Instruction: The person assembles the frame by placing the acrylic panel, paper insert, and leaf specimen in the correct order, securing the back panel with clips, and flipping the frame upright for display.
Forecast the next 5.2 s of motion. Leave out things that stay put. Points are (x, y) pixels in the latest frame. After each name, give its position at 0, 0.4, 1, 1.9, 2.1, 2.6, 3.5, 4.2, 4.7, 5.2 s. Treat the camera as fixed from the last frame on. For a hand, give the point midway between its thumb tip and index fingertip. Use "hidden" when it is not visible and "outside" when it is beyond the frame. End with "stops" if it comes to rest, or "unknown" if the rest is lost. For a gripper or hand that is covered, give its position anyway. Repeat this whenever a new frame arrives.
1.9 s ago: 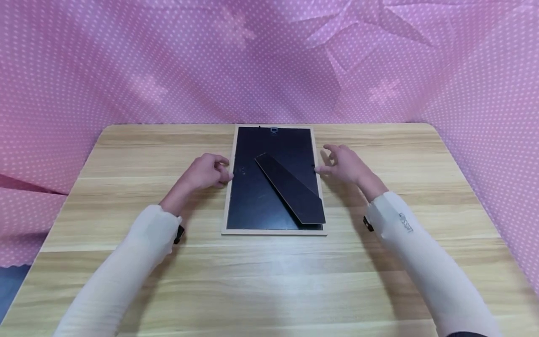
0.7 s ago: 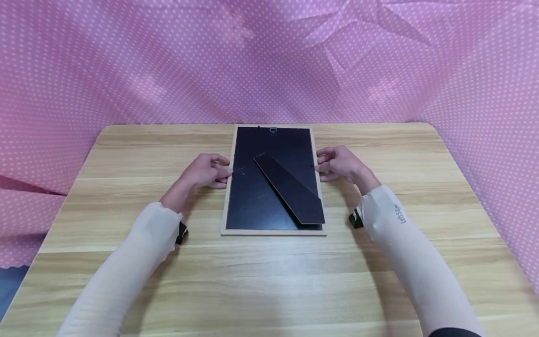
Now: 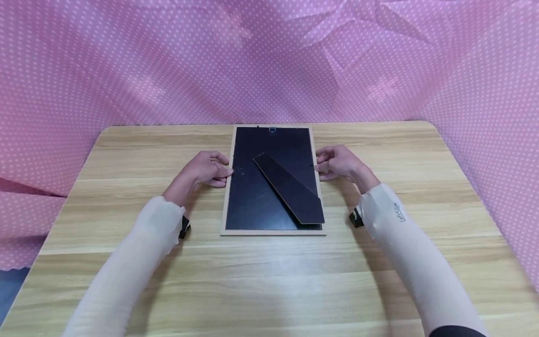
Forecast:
left hand: (227, 168) (228, 169) (228, 170) (228, 169) (229, 168) (228, 165) (228, 151) stops

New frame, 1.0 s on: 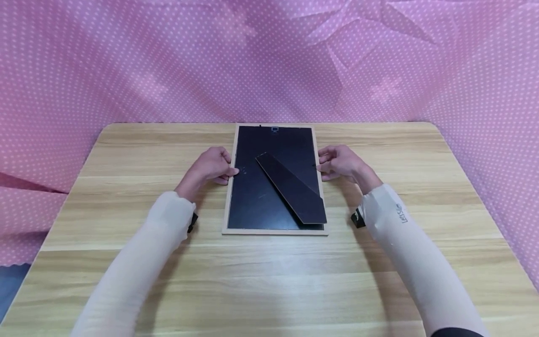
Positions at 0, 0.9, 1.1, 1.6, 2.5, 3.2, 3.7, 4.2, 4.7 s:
left hand: (230, 168) (230, 168) (231, 167) (230, 163) (230, 150) stops

